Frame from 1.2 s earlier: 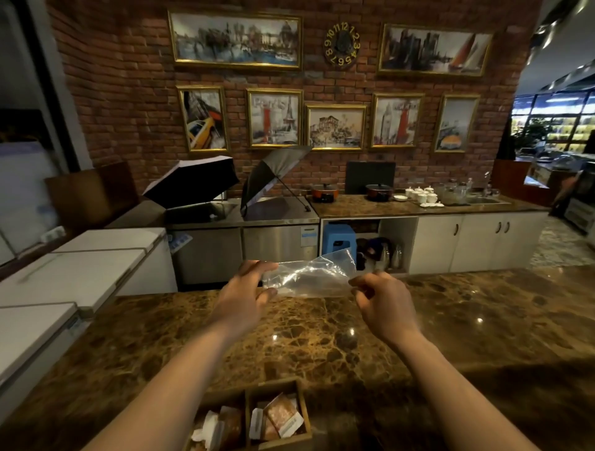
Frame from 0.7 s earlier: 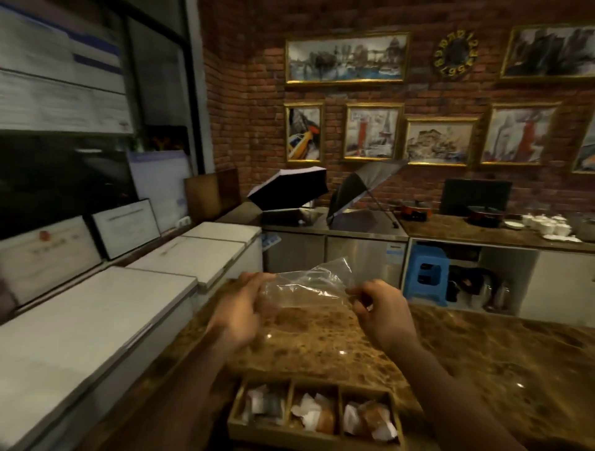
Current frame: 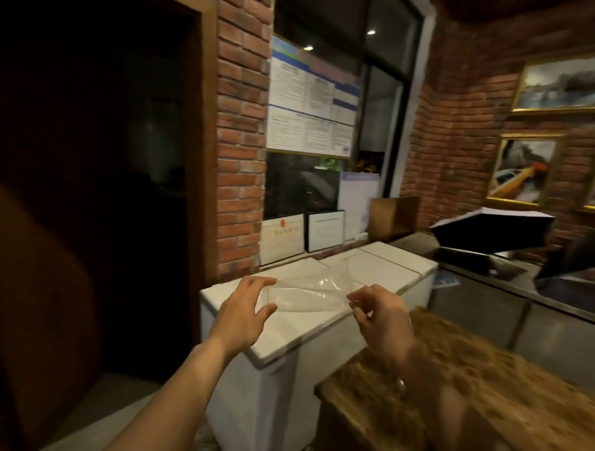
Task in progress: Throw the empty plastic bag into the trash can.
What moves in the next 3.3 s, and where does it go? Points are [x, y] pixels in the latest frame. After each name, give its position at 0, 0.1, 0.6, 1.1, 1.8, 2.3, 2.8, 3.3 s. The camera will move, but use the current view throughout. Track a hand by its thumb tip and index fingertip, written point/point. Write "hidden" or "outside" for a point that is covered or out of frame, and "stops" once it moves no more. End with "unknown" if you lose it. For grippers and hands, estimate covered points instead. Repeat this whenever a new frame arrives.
clear plastic bag: [310, 290] [278, 289] [160, 299] [158, 310] [138, 402] outside outside outside
left hand: [277, 305]/[276, 281] [243, 304]/[240, 278] [113, 330]/[103, 299] [111, 341]/[107, 313] [93, 430]/[87, 404] outside outside outside
right hand: [353, 307]/[347, 297] [319, 304]/[313, 295] [209, 302]/[201, 299] [205, 309]/[197, 303] [191, 375]/[182, 371] outside outside outside

